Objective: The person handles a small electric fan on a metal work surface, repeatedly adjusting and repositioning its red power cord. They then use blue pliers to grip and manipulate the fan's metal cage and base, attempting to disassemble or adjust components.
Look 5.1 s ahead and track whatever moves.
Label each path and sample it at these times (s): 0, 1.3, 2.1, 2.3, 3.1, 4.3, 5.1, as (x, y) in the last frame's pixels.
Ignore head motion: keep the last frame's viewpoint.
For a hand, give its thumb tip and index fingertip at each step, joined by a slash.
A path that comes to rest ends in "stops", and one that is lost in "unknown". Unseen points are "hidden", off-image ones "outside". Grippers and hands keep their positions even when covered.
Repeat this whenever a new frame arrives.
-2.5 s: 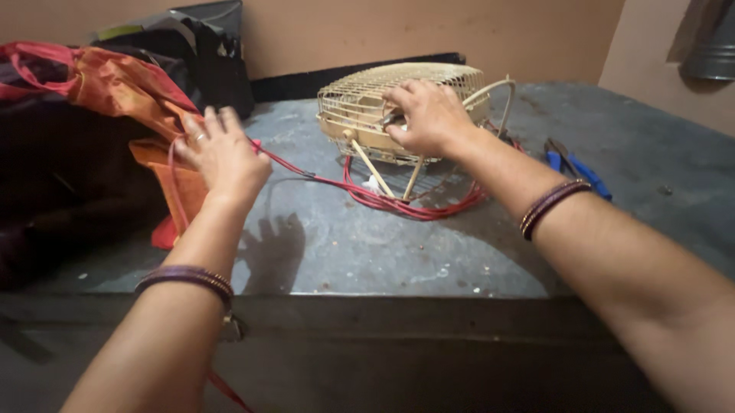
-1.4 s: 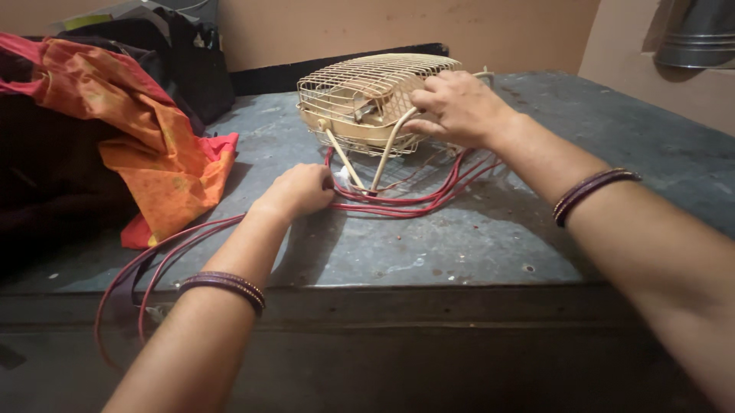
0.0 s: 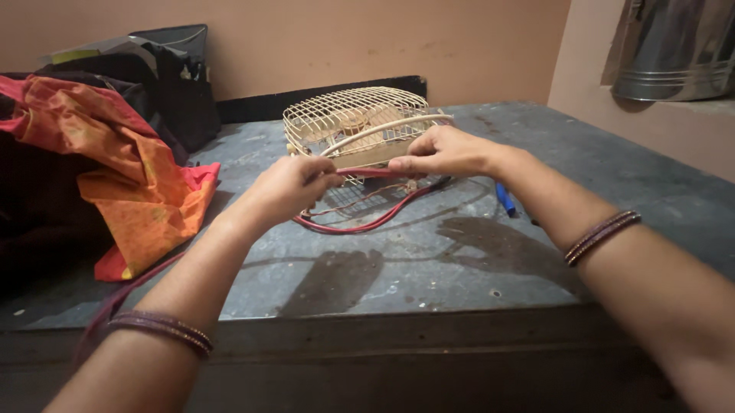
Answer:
red power cord: (365, 172) (373, 77) (351, 86) (347, 90) (248, 74) (152, 85) (248, 119)
left hand: (337, 182)/(334, 182) (308, 127)/(336, 75) (339, 130)/(334, 110) (336, 137)/(339, 116) (257, 64)/(267, 76) (163, 89)/(178, 95) (257, 120)/(252, 128)
right hand: (394, 169)/(413, 179) (439, 43)/(440, 46) (329, 12)/(329, 7) (307, 24)/(302, 22) (297, 156)/(307, 131) (376, 141)/(384, 121) (324, 149)/(326, 114)

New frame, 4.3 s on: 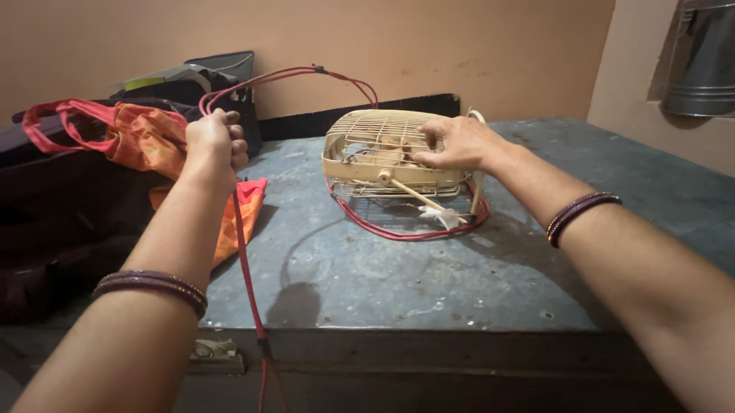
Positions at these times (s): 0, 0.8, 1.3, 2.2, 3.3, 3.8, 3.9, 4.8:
small cream cage fan: (396, 157) (389, 156) (390, 154) (394, 157) (393, 160) (383, 163) stops
red power cord: (212, 109) (297, 139) (287, 121) (224, 140) (256, 131) (271, 158) (273, 165) (305, 213)
left hand: (222, 112)/(234, 117) (304, 140)/(298, 147) (274, 150)/(293, 118) (216, 164)/(187, 134) (231, 165)/(241, 134) (237, 177)/(223, 161) (235, 182)/(216, 172) (256, 207)/(231, 191)
right hand: (419, 159)/(426, 139) (367, 167)/(369, 133) (359, 174)/(358, 139) (417, 169)/(412, 122) (346, 180)/(343, 126) (355, 173)/(368, 135) (355, 171)/(369, 133) (406, 191)/(393, 127)

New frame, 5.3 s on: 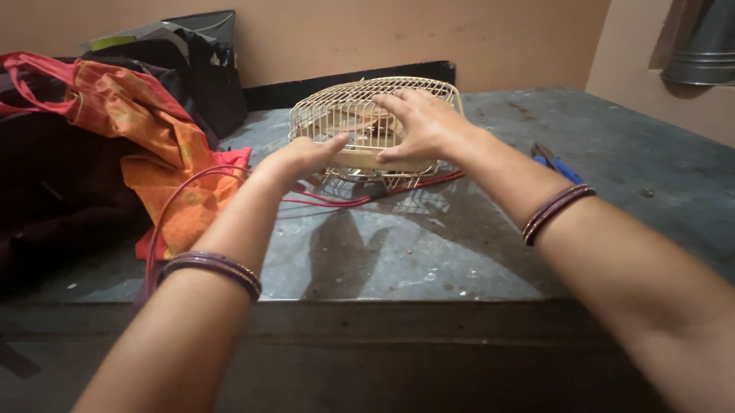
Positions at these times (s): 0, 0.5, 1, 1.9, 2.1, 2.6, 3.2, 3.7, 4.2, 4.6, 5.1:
small cream cage fan: (374, 128) (384, 122) (386, 123) (389, 123) (384, 122) (372, 123) (374, 119) (368, 124) (370, 122) (361, 123) (378, 123)
red power cord: (316, 203) (316, 203) (316, 203) (316, 203) (329, 201) (383, 204) stops
left hand: (344, 139)/(330, 161) (339, 132)/(339, 161) (369, 136)/(329, 125) (316, 171)/(316, 178) (329, 197)/(327, 190) (311, 137)/(297, 125) (373, 149)/(352, 109) (347, 160)/(321, 113) (392, 168)/(326, 121) (389, 169)/(362, 96) (347, 173)/(356, 110)
right hand: (382, 162)/(376, 95) (338, 157)/(344, 97) (409, 149)/(403, 87) (387, 141)/(395, 94) (369, 142)/(383, 96) (363, 120)/(380, 98) (431, 114)/(433, 83) (421, 122)/(409, 91) (342, 124)/(344, 120) (430, 118)/(408, 101) (408, 126)/(397, 114)

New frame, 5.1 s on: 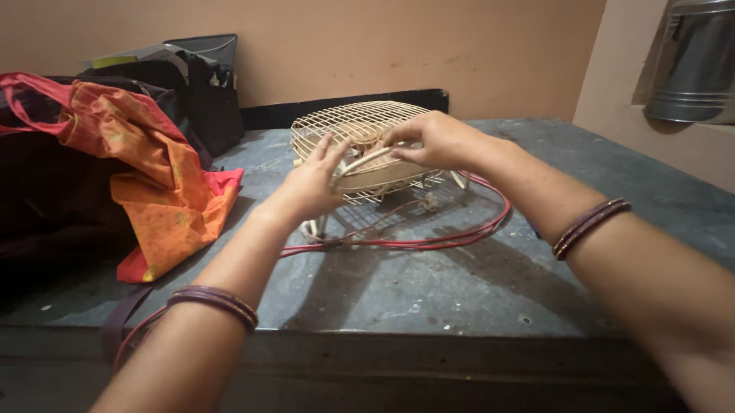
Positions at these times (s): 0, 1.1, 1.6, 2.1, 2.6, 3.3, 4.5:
red power cord: (385, 244) (385, 244) (385, 244) (453, 237) (466, 227) (448, 165) (306, 228)
left hand: (337, 198)/(347, 138) (334, 153)/(306, 142) (366, 163)/(340, 132) (370, 167)/(348, 134) (370, 171)/(349, 133) (354, 161)/(334, 133) (241, 169)/(248, 176)
right hand: (396, 156)/(386, 144) (407, 140)/(410, 159) (466, 170)/(467, 163) (489, 203)/(479, 188) (487, 185)/(488, 162) (440, 107)/(428, 84) (337, 157)/(340, 158)

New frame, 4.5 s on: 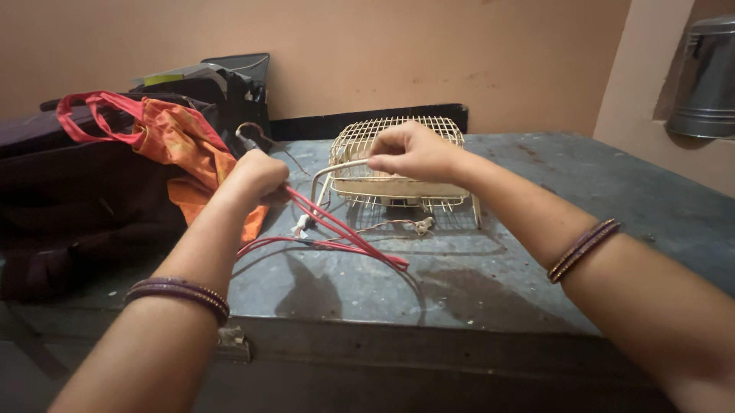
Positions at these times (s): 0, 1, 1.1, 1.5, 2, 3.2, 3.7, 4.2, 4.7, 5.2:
red power cord: (339, 229) (388, 262) (388, 262) (393, 264) (401, 280) (232, 404) (239, 396) (198, 255) stops
left hand: (278, 175)/(284, 182) (296, 228)/(299, 227) (303, 231)/(312, 232) (296, 242)/(299, 240) (293, 244)/(287, 251) (283, 247)/(275, 238) (317, 196)/(300, 200) (377, 146)/(354, 139) (354, 141)/(336, 157) (352, 144)/(339, 157)
right hand: (369, 165)/(371, 166) (413, 167)/(402, 157) (416, 168)/(403, 157) (414, 165)/(402, 154) (415, 169)/(401, 153) (406, 166)/(404, 157) (410, 161)/(410, 162) (440, 131)/(453, 124) (440, 134)/(448, 146) (438, 136)/(442, 153)

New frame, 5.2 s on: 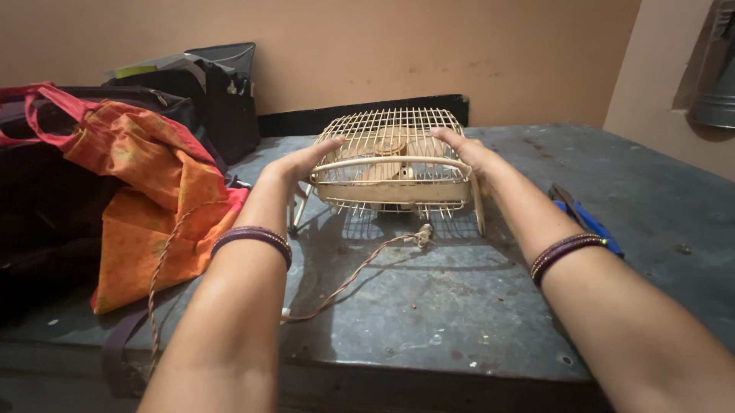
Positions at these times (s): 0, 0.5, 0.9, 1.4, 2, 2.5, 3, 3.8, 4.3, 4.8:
small cream cage fan: (390, 164) (389, 159) (385, 155) (385, 143) (385, 142) (383, 144) stops
left hand: (339, 142)/(325, 156) (338, 150)/(327, 169) (335, 154)/(322, 171) (332, 182)/(319, 168) (334, 211)/(299, 172) (338, 232)/(284, 184) (341, 241)/(289, 192) (351, 233)/(296, 193) (351, 237)/(291, 191) (343, 236)/(286, 188)
right hand: (435, 132)/(440, 150) (437, 137)/(442, 150) (437, 139)/(441, 145) (446, 161)/(468, 131) (447, 195)/(490, 132) (447, 219)/(496, 143) (446, 233)/(504, 151) (447, 223)/(495, 148) (448, 226)/(499, 152) (448, 225)/(498, 156)

